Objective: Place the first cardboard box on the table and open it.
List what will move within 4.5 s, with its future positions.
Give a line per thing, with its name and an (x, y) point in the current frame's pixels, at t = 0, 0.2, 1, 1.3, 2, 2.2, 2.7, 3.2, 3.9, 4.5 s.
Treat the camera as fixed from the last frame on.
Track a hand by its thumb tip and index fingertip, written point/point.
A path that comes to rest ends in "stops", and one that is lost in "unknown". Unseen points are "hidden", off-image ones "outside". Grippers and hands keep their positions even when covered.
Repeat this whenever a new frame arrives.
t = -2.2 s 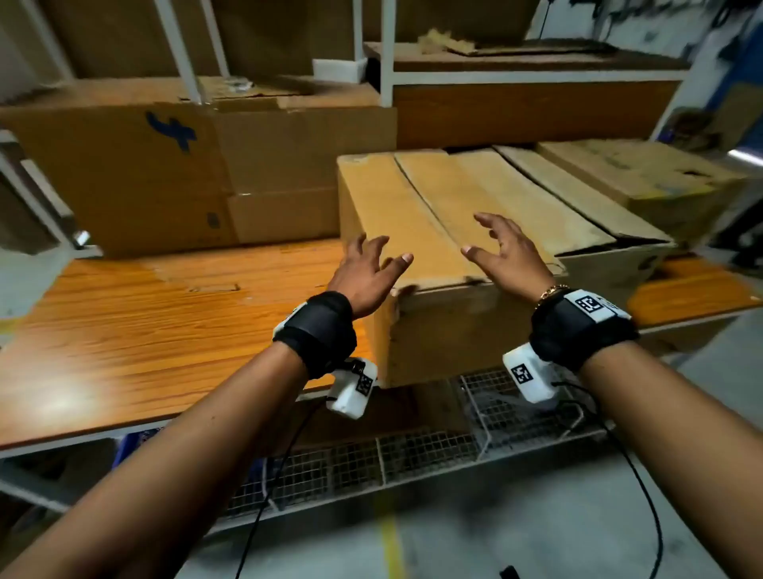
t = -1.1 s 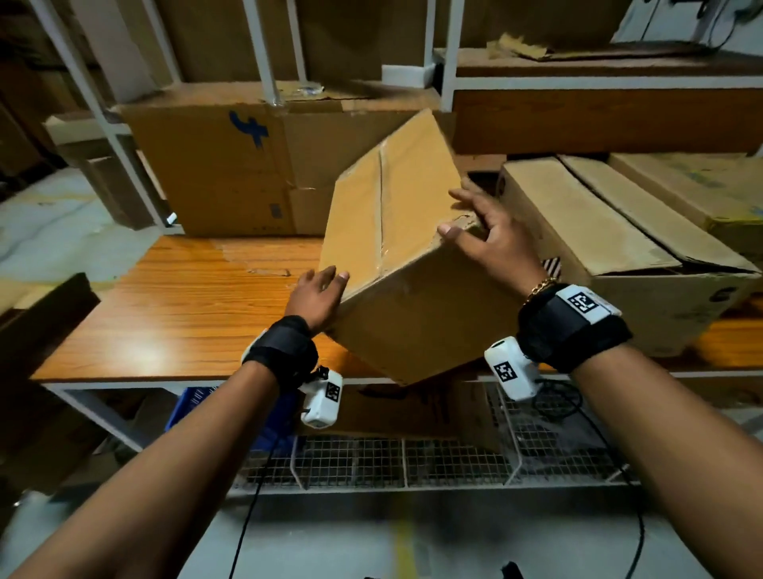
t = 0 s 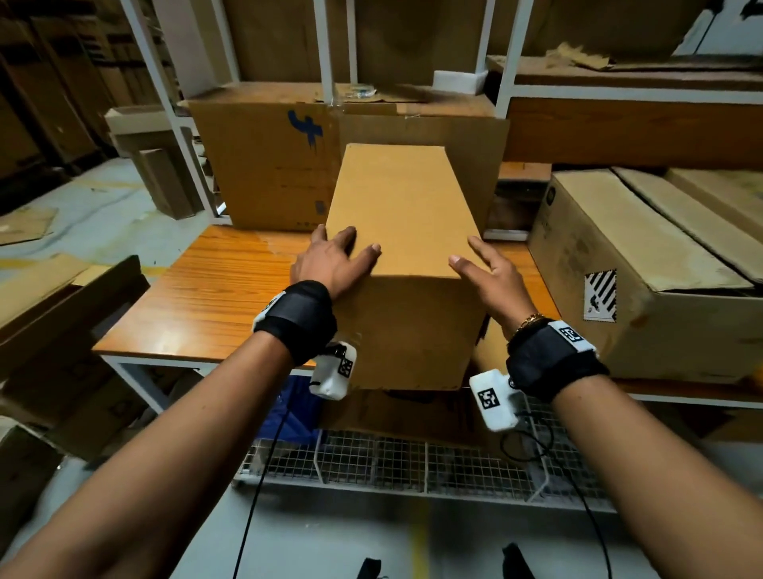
plain yellow-brown cardboard box: (405, 269) (404, 266) (427, 285) (436, 284) (431, 284) (414, 285) (413, 286) (412, 285) (412, 285) (422, 288)
left hand: (377, 246)/(351, 228) (377, 241)/(351, 229) (304, 259)/(339, 282) (390, 269)/(350, 255) (351, 219)/(330, 175) (355, 245)/(337, 221) (359, 299)/(346, 284) (367, 295)/(348, 272) (369, 292)/(342, 261) (347, 259)/(366, 271)
right hand: (453, 256)/(469, 235) (449, 242)/(460, 227) (318, 296)/(329, 290) (427, 281)/(441, 270) (339, 249)/(331, 227) (323, 313)/(318, 292) (376, 289)/(387, 290) (395, 266)/(416, 262) (392, 264)/(417, 260) (443, 196)/(477, 236)

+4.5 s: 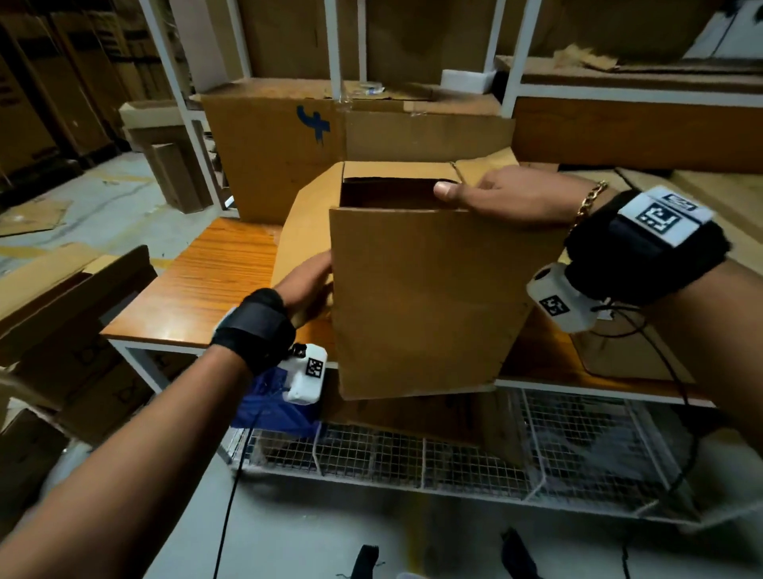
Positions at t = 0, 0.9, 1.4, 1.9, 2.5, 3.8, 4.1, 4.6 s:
plain yellow-brown cardboard box: (417, 277) (416, 284) (404, 282) (387, 292) (388, 296) (398, 280) (402, 285) (401, 297)
left hand: (346, 248)/(365, 260) (377, 325)/(345, 322) (356, 329)/(325, 317) (334, 290)/(328, 259) (342, 251)/(347, 216) (318, 259)/(324, 247) (333, 260)/(341, 236) (338, 263)/(338, 216)
right hand: (438, 187)/(472, 227) (452, 330)/(459, 301) (445, 338)/(453, 316) (416, 373)/(428, 359) (383, 242)/(408, 213) (421, 181)/(437, 164) (426, 186)/(441, 164) (459, 225)/(475, 196)

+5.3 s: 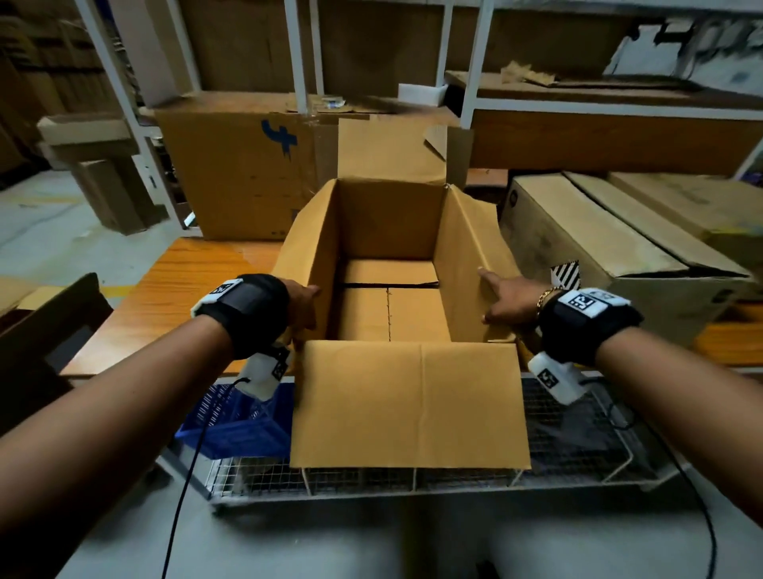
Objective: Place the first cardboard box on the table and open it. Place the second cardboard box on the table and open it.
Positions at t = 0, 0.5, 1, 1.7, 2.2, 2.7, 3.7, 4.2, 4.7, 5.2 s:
plain yellow-brown cardboard box: (396, 304) (369, 315) (196, 302) (100, 269) (94, 269) (77, 289) (385, 257) stops
pale cardboard box with striped label: (614, 257) (614, 257) (614, 257) (614, 257) (614, 257) (614, 257) (614, 257) (614, 257) (598, 269) (588, 274)
left hand: (313, 320)/(314, 282) (252, 325)/(265, 292) (116, 319)/(131, 284) (67, 295)/(77, 266) (72, 289)/(83, 259) (60, 309)/(69, 271) (189, 232)/(175, 193) (457, 218)/(434, 190) (606, 259)/(574, 242) (609, 261)/(583, 240)
right hand: (479, 317)/(480, 266) (447, 317)/(436, 274) (321, 303)/(317, 265) (258, 271)/(256, 238) (242, 269)/(254, 232) (244, 291)/(251, 250) (282, 252)/(305, 217) (509, 257)/(528, 232) (669, 250)/(673, 241) (691, 256)/(699, 252)

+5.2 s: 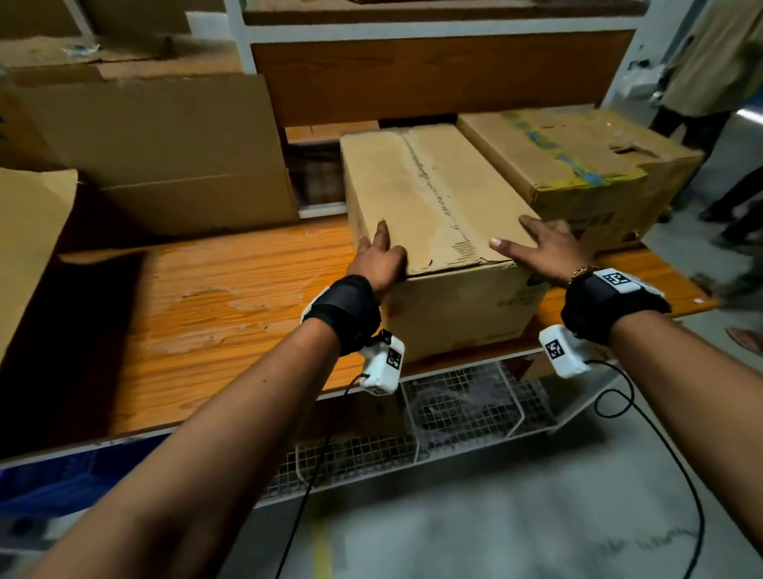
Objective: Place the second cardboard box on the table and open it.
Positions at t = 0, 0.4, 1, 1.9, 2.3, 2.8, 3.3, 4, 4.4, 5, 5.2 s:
pale cardboard box with striped label: (441, 245) (359, 277) (220, 317) (218, 328) (232, 317) (221, 309) (227, 311) (225, 310) (224, 321) (230, 322) (244, 298)
left hand: (403, 251)/(384, 222) (317, 268)/(303, 251) (255, 334)/(199, 266) (174, 315)/(173, 301) (173, 317)/(179, 306) (171, 315)/(166, 292) (190, 317)/(186, 304) (190, 317)/(140, 281) (83, 289)/(153, 283) (200, 384)/(177, 347) (195, 395)/(180, 341)
right hand: (492, 235)/(520, 221) (412, 269)/(446, 240) (293, 323)/(349, 261) (371, 249)/(395, 186) (367, 293)/(377, 275) (277, 288)/(327, 279) (305, 266)/(332, 274) (307, 225)/(340, 222) (325, 285)/(323, 295) (284, 326)/(324, 325) (239, 207)/(272, 214)

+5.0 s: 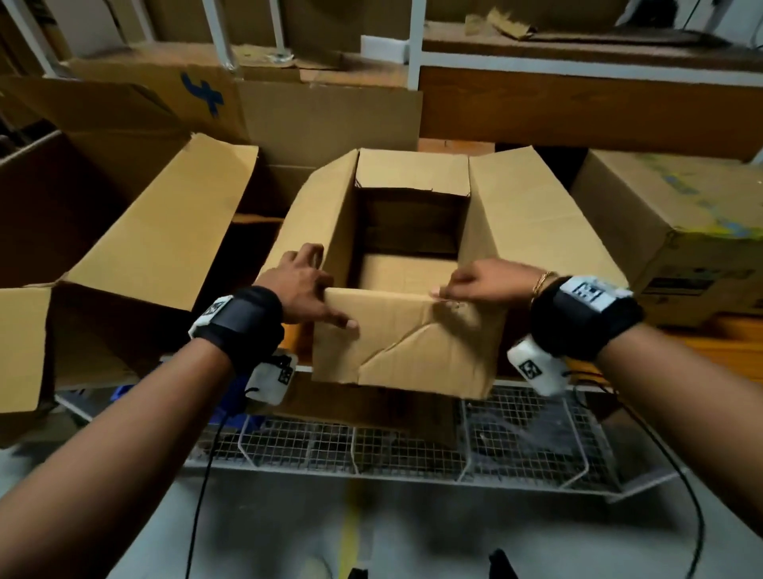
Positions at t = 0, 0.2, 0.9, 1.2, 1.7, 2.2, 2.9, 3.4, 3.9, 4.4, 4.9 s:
pale cardboard box with striped label: (408, 275) (407, 266) (403, 274) (410, 288) (402, 280) (406, 282) (399, 293) (391, 318) (389, 305) (386, 301) (395, 300)
left hand: (353, 324)/(332, 294) (345, 333)/(334, 290) (347, 235)/(348, 204) (333, 252)/(335, 228) (329, 248)/(334, 222) (336, 231)/(347, 204) (327, 251)/(335, 213) (307, 291)/(317, 259) (330, 249)/(326, 233) (324, 266)/(344, 237) (327, 267)/(352, 227)
right hand: (431, 293)/(454, 304) (419, 191)/(434, 203) (390, 233)/(408, 212) (386, 234)/(405, 215) (404, 174)/(418, 139) (418, 171)/(429, 139) (462, 221)/(475, 201) (474, 273)/(477, 248) (387, 259)/(407, 236) (409, 194)/(426, 162) (452, 232)/(464, 192)

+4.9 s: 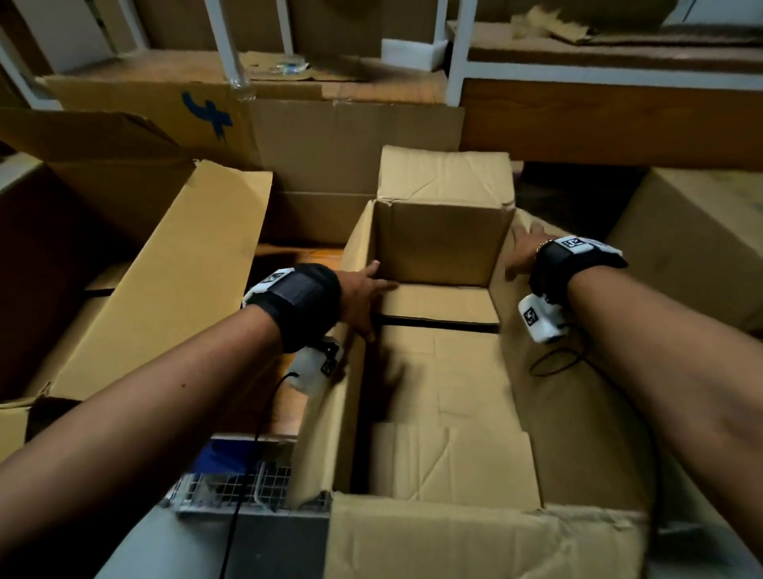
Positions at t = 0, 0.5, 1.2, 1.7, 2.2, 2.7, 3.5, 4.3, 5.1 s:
pale cardboard box with striped label: (447, 364) (462, 403) (490, 441) (478, 451) (471, 448) (412, 425) hidden outside outside
left hand: (371, 337)/(395, 281) (365, 381)/(325, 326) (361, 471)/(318, 431) (373, 478)/(330, 403) (364, 472)/(332, 404) (169, 476)/(83, 334) unknown
right hand: (506, 277)/(516, 227) (572, 368)/(595, 351) (630, 484)/(630, 443) (614, 488)/(601, 432) (622, 519)/(627, 434) (662, 453)/(661, 347) unknown

